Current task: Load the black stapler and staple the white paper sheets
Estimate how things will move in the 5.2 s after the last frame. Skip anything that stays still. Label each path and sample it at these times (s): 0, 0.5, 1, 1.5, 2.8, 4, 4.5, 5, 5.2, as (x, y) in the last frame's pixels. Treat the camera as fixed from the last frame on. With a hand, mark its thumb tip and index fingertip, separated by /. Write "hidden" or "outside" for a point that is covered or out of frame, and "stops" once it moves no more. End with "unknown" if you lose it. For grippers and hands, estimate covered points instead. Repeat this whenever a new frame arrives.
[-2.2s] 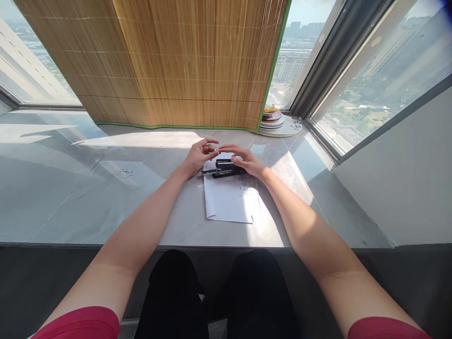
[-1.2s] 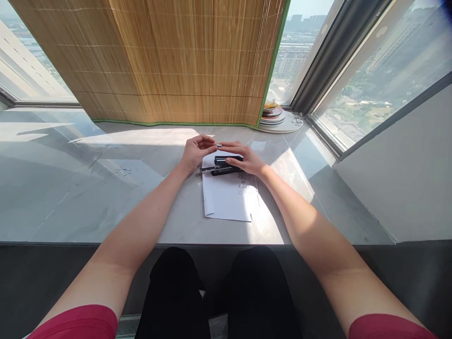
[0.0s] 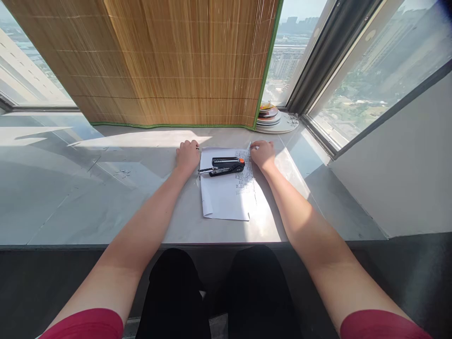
black stapler: (227, 166) (226, 166) (232, 152) (231, 151) (233, 151) (229, 159) (230, 152) (223, 165) (225, 158)
left hand: (197, 150)/(200, 149) (199, 151)/(201, 152) (199, 152)/(200, 150) (211, 145)/(215, 144) (216, 156)/(210, 146) (223, 167)/(221, 153) (220, 148)/(216, 146) (214, 149)/(214, 150) (210, 153)/(206, 149)
right hand: (253, 149)/(249, 148) (230, 169)/(225, 163) (230, 154)/(235, 153) (230, 155)/(233, 153) (232, 154)/(235, 152) (230, 162)/(232, 157) (227, 156)/(231, 153) (221, 170)/(218, 160) (226, 163)/(223, 152)

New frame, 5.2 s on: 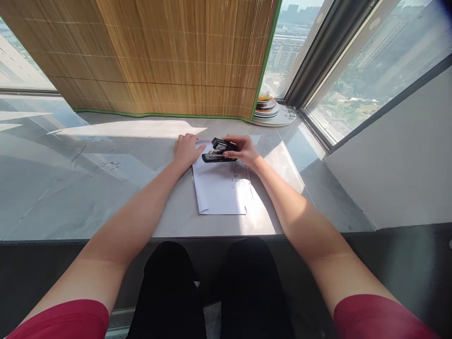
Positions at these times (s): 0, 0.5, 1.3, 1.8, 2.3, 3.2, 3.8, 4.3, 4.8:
black stapler: (221, 151) (236, 144) (240, 165) (233, 167) (226, 171) (226, 173) (227, 173) (239, 168) (244, 166)
white paper sheets: (221, 179) (210, 164) (209, 164) (209, 169) stops
left hand: (205, 146)/(201, 142) (189, 132)/(185, 135) (185, 134)/(186, 135) (227, 162)/(230, 158) (232, 173)/(239, 169) (232, 174)/(238, 169) (233, 174)/(237, 171) (231, 174)/(234, 169) (229, 174)/(233, 171)
right hand: (222, 155)/(219, 144) (236, 148)/(235, 137) (250, 165)/(247, 159) (233, 142)/(239, 159) (232, 149)/(239, 163) (234, 154)/(239, 165) (236, 154)/(237, 163) (232, 157)/(236, 164) (239, 145)/(253, 154)

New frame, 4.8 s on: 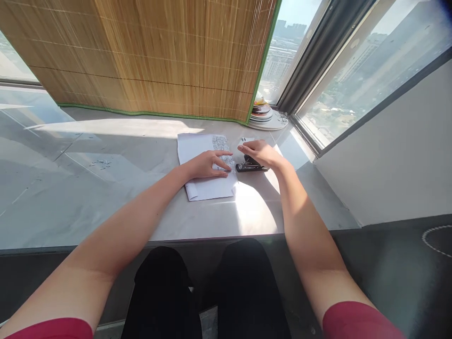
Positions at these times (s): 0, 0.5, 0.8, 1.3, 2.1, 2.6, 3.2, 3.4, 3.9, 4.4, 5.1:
black stapler: (252, 164) (256, 148) (223, 156) (153, 196) (153, 196) (153, 196) (153, 196) (211, 197) (206, 201) (206, 205) (195, 192)
white paper sheets: (207, 169) (213, 173) (204, 198) stops
left hand: (226, 175)/(231, 172) (232, 184)/(238, 181) (189, 115)/(187, 145) (192, 120)/(180, 143) (115, 158)/(117, 177) (97, 174)/(106, 186) (92, 175)/(103, 188) (131, 177)/(140, 183) (185, 202)/(184, 184) (185, 200)/(181, 187) (154, 183)/(152, 172)
right hand: (237, 146)/(250, 155) (247, 152)/(254, 149) (218, 157)/(223, 154) (244, 148)/(244, 149) (172, 151)/(175, 142) (164, 156)/(168, 142) (232, 165)/(224, 171) (214, 191)/(213, 184) (218, 184)/(217, 180) (221, 184)/(222, 193) (207, 191)/(198, 184)

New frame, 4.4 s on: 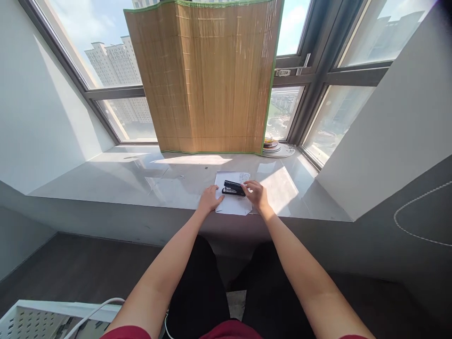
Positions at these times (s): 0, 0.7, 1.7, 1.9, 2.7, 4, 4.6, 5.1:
left hand: (222, 195)/(220, 188) (208, 182)/(207, 178) (211, 183)/(210, 183) (212, 186)/(212, 184) (210, 183)/(211, 184) (210, 180)/(214, 180) (217, 181)/(220, 178) (218, 182)/(220, 181)
right hand: (242, 184)/(244, 191) (235, 188)/(230, 184) (216, 188)/(214, 183) (209, 190)/(203, 191) (266, 172)/(266, 172) (235, 180)/(236, 178) (231, 189)/(228, 181) (232, 189)/(227, 181)

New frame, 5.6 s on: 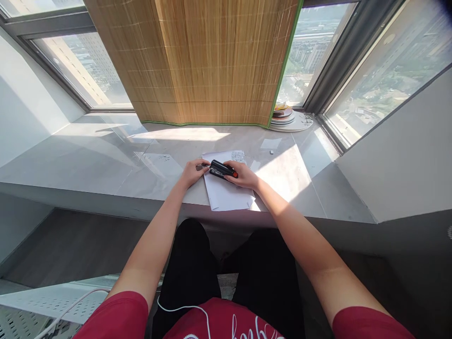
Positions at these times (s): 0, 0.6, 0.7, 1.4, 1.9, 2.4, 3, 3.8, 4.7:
black stapler: (222, 169) (225, 168) (227, 166) (221, 169) (249, 165) (264, 180) (266, 180) (262, 180) (262, 179)
left hand: (209, 168)/(211, 165) (211, 168)/(212, 168) (210, 168)/(211, 168) (208, 170)/(210, 165) (209, 168)/(213, 166) (241, 188)/(245, 181) (250, 190)/(252, 180) (247, 191)/(256, 191) (247, 191)/(255, 192)
right hand: (225, 176)/(221, 167) (228, 171)/(224, 164) (231, 167)/(227, 161) (225, 170)/(221, 164) (251, 169)/(250, 159) (268, 181)/(262, 172) (268, 183)/(261, 172) (267, 181)/(255, 173) (262, 185)/(252, 176)

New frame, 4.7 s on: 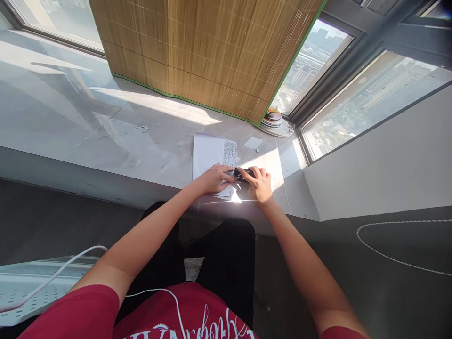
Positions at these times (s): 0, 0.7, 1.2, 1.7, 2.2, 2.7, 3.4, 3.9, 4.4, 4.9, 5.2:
black stapler: (243, 174) (255, 170) (253, 171) (219, 155) (248, 171) (249, 178) (249, 178) (193, 159) stops
white paper sheets: (215, 167) (213, 165) (213, 165) (211, 168) (245, 182) (173, 166) stops
left hand: (230, 183)/(237, 185) (228, 182)/(235, 179) (226, 179)/(230, 175) (212, 161)/(214, 163) (165, 149)/(158, 141) (165, 150)/(159, 143) (165, 147)/(162, 142) (174, 151)/(171, 143) (169, 149)/(169, 141) (161, 144)/(164, 137) (143, 136)/(156, 132)
right hand: (244, 180)/(236, 169) (259, 174)/(261, 164) (256, 174)/(257, 171) (220, 160)/(222, 157) (246, 175)/(250, 173) (249, 152)/(247, 148) (186, 135)/(186, 124) (185, 160)/(190, 157) (197, 158)/(194, 150) unknown

